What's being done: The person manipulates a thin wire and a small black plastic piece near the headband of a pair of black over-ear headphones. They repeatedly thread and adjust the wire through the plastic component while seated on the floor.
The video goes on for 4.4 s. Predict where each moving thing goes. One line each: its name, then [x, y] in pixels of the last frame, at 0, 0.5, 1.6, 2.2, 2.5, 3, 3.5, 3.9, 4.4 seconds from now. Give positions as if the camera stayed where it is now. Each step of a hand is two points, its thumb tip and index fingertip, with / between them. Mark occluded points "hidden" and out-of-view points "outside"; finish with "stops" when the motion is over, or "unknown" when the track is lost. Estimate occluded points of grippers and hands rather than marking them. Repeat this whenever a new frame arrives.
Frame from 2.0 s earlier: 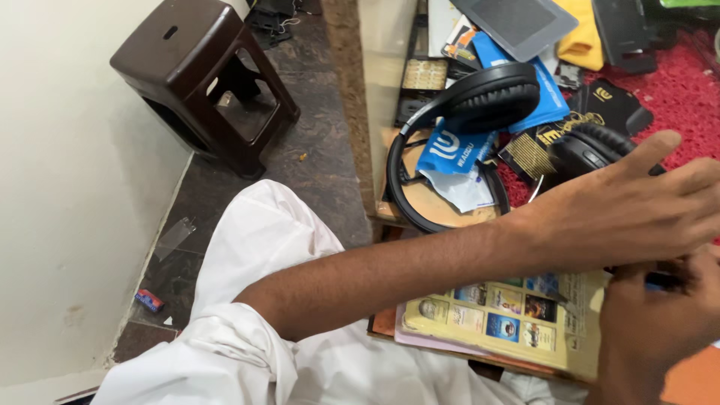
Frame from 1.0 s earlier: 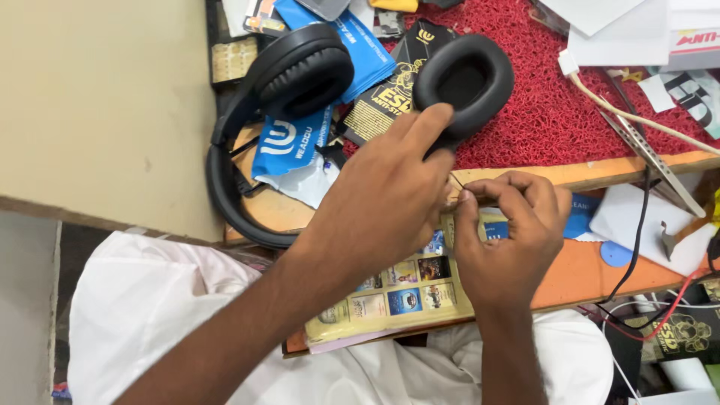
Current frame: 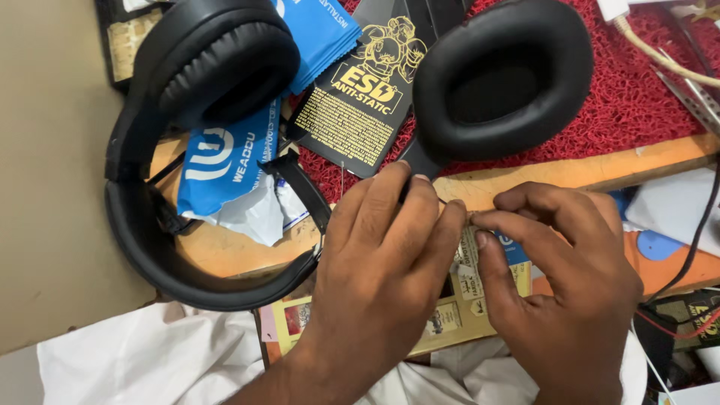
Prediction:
detached black headphone ear cup: [501, 82] [505, 89] [527, 92] [529, 91] [528, 89] [531, 91] stops
left hand: [446, 236]/[454, 194] [454, 231]/[442, 201] [432, 264]/[449, 212] [432, 268]/[449, 208] [438, 260]/[447, 206] [433, 259]/[448, 204] [433, 263]/[458, 213] [430, 266]/[453, 211] [433, 263]/[453, 208]
right hand: [485, 240]/[487, 212] [486, 239]/[485, 211] [479, 216]/[487, 212] [483, 207]/[490, 201] [501, 220]/[504, 202] [483, 221]/[486, 197] [476, 221]/[482, 202] [478, 223]/[485, 202] [488, 234]/[479, 201]

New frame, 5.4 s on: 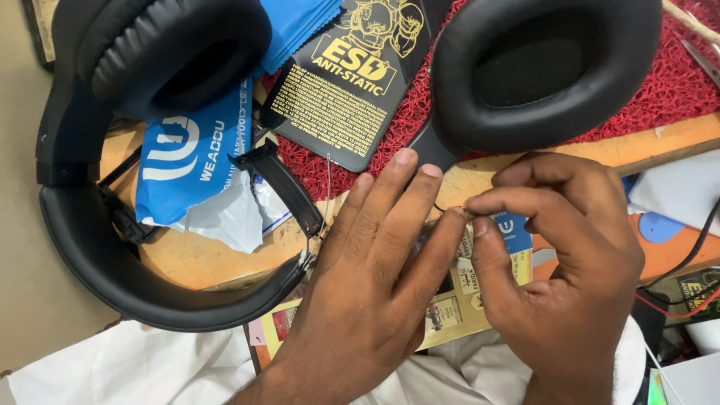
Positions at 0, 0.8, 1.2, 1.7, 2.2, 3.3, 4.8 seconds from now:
left hand: [430, 263]/[453, 214] [426, 267]/[447, 211] [428, 266]/[450, 208] [427, 261]/[448, 199] [426, 270]/[450, 205] [427, 251]/[434, 193] [425, 255]/[440, 217]
right hand: [482, 228]/[483, 198] [478, 233]/[480, 208] [477, 234]/[478, 206] [483, 225]/[487, 199] [485, 231]/[486, 202] [454, 239]/[463, 212] [461, 213]/[468, 197]

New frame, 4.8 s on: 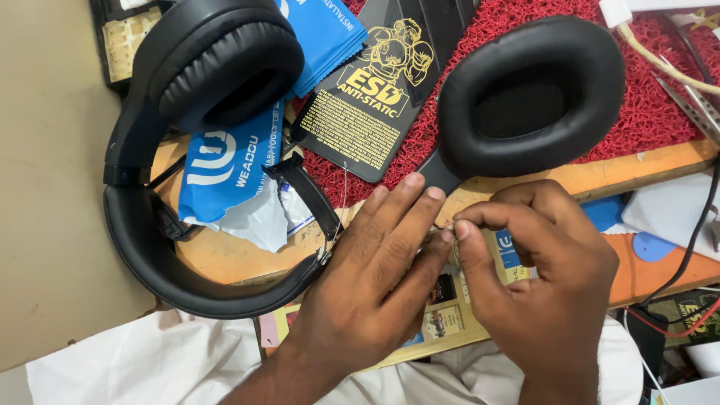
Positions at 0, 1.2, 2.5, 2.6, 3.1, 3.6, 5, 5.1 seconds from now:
detached black headphone ear cup: [529, 98] [537, 108] [537, 110] [538, 110] [544, 113] [578, 137] [551, 133] [553, 131]
thin black wire: [441, 227] [433, 214] [436, 211] [436, 211] [438, 207] hidden [461, 186] [460, 185]
left hand: [430, 262]/[445, 227] [427, 267]/[438, 217] [425, 256]/[441, 220] [422, 257]/[437, 222] [406, 262]/[436, 221] [430, 262]/[445, 217] [416, 228]/[460, 202] [379, 255]/[453, 202]
right hand: [464, 226]/[470, 211] [485, 240]/[486, 214] [566, 263]/[554, 235] [544, 284]/[531, 256] [471, 277]/[475, 261] [527, 233]/[525, 211] [485, 243]/[496, 220] [484, 236]/[494, 219]

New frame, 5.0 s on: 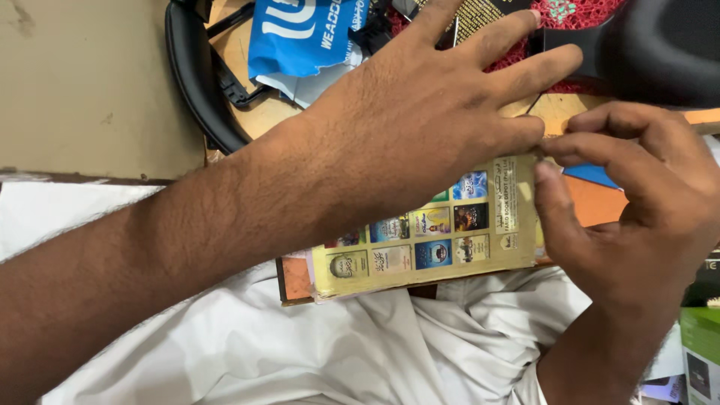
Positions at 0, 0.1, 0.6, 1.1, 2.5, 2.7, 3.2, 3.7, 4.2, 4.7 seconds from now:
detached black headphone ear cup: [664, 51] [667, 48] [675, 40] [664, 34] [690, 28] [690, 28] [689, 29] [702, 24] [675, 37] [676, 32]
left hand: [471, 148]/[530, 123] [423, 174]/[523, 122] [468, 146]/[527, 120] [475, 164]/[544, 118] [472, 168]/[543, 128] [466, 151]/[560, 117] [460, 168]/[551, 120] [464, 167]/[523, 135] [453, 158]/[526, 127] [453, 156]/[528, 119]
right hand: [538, 172]/[563, 146] [538, 166]/[563, 144] [554, 144]/[566, 140] [557, 139]/[566, 140] [566, 154]/[576, 137] [566, 147]/[579, 140] [555, 150]/[569, 136] [559, 158]/[571, 146] [517, 160]/[539, 136] [518, 149]/[527, 130]

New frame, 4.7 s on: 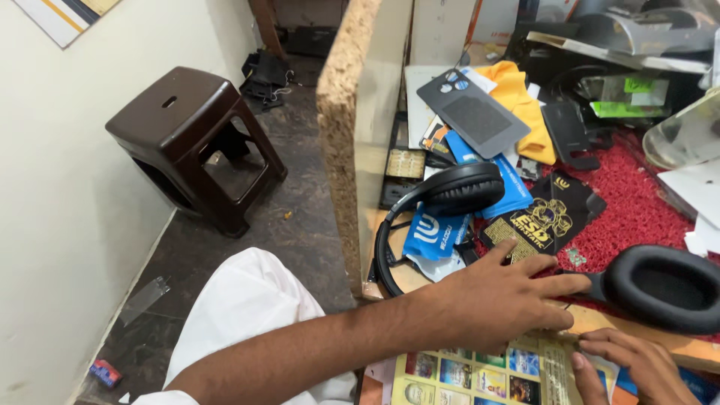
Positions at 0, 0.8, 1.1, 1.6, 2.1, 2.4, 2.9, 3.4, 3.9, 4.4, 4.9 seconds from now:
left hand: [511, 336]/[570, 322] [513, 339]/[566, 324] [516, 336]/[566, 322] [519, 338]/[567, 322] [521, 338]/[571, 326] [513, 333]/[551, 327] [512, 325]/[551, 323] [514, 323]/[560, 324] [493, 321]/[546, 322] [501, 324]/[550, 325] [510, 326]/[555, 321]
right hand: [573, 351]/[579, 337] [570, 361]/[575, 352] [572, 362]/[580, 350] [574, 355]/[585, 344] [612, 341]/[624, 340] [627, 352]/[636, 339] [595, 358]/[602, 343] [593, 369]/[606, 343] [569, 386]/[581, 330] [578, 354]/[593, 337] [580, 351]/[586, 336]

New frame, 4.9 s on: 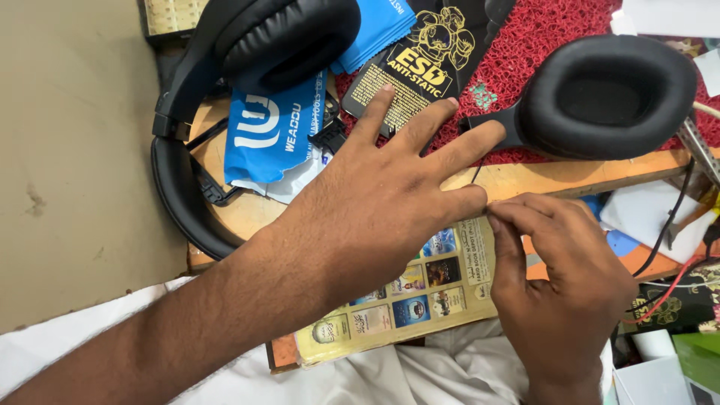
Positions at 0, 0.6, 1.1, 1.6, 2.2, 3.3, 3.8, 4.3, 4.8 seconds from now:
right hand: [496, 217]/[502, 200] [503, 219]/[507, 201] [513, 214]/[522, 195] [501, 212]/[507, 195] [500, 218]/[507, 201] [505, 209]/[504, 192] [497, 208]/[500, 190] [506, 214]/[507, 192] [496, 221]/[501, 201]

